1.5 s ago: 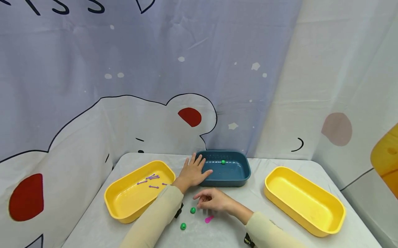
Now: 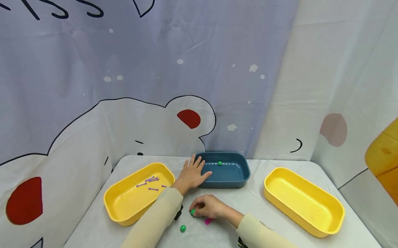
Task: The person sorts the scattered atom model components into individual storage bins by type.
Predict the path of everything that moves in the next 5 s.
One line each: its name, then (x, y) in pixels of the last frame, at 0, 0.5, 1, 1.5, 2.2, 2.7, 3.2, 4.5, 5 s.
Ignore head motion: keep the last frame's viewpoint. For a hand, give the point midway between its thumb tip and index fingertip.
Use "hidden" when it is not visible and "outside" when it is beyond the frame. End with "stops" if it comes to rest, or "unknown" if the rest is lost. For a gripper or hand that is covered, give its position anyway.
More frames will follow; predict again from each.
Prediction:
green atom ball: (193, 211) (195, 208) (205, 196) (215, 181) (221, 170) (227, 161) (229, 159) (217, 175) (217, 175)
right hand: (190, 211) (193, 206) (202, 194) (212, 180) (219, 168) (224, 160) (226, 157) (229, 156) (221, 160)

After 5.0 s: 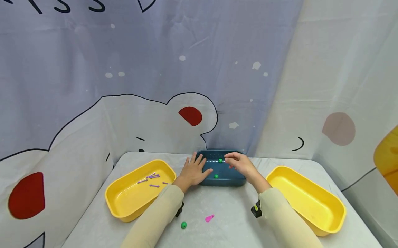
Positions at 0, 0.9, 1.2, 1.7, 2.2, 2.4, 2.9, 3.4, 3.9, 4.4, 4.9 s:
green atom ball: (183, 225) (183, 225) (183, 225) (183, 225) (183, 225) (183, 225) (183, 225) (184, 225) (185, 224) (191, 217) (200, 207)
right hand: (222, 158) (209, 183) (205, 191) (196, 207) (188, 218) (186, 220) (182, 223) (182, 225) (183, 224) (189, 217) (198, 207)

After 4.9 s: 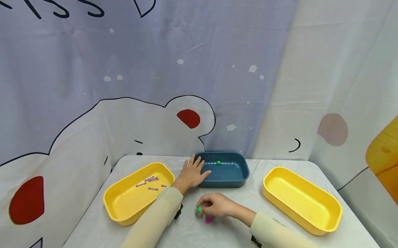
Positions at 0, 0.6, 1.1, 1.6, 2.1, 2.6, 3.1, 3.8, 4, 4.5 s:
green atom ball: (199, 209) (209, 191) (215, 179) (221, 170) (226, 164) (228, 158) (231, 155) (231, 155) (220, 165) (220, 165)
right hand: (197, 209) (206, 190) (212, 178) (217, 170) (222, 163) (224, 158) (227, 155) (228, 154) (228, 155) (231, 161)

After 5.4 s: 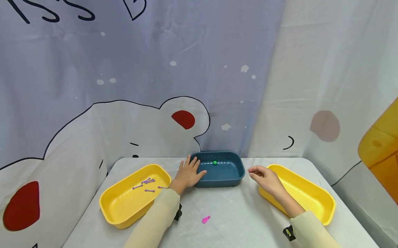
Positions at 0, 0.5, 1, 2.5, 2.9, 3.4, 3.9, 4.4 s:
left hand: (201, 165) (200, 165) (200, 164) (209, 177) (212, 188) (206, 208) (204, 218) (203, 218)
right hand: (246, 171) (264, 179) (282, 189) (306, 198) stops

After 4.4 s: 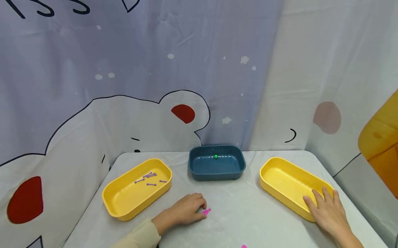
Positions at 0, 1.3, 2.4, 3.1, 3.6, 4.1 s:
pink teardrop-shaped model piece: (206, 211) (210, 209) (225, 195) (240, 189) (251, 185) (260, 179)
left hand: (204, 212) (206, 208) (222, 195) (236, 189) (246, 185) (254, 179)

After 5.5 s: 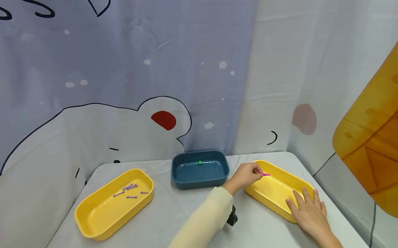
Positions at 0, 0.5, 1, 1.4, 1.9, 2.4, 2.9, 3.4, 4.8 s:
pink teardrop-shaped model piece: (265, 174) (266, 172) (261, 186) stops
left hand: (258, 175) (259, 172) (256, 171) (251, 173) (242, 177) (239, 185) (239, 199) (237, 217) (225, 246)

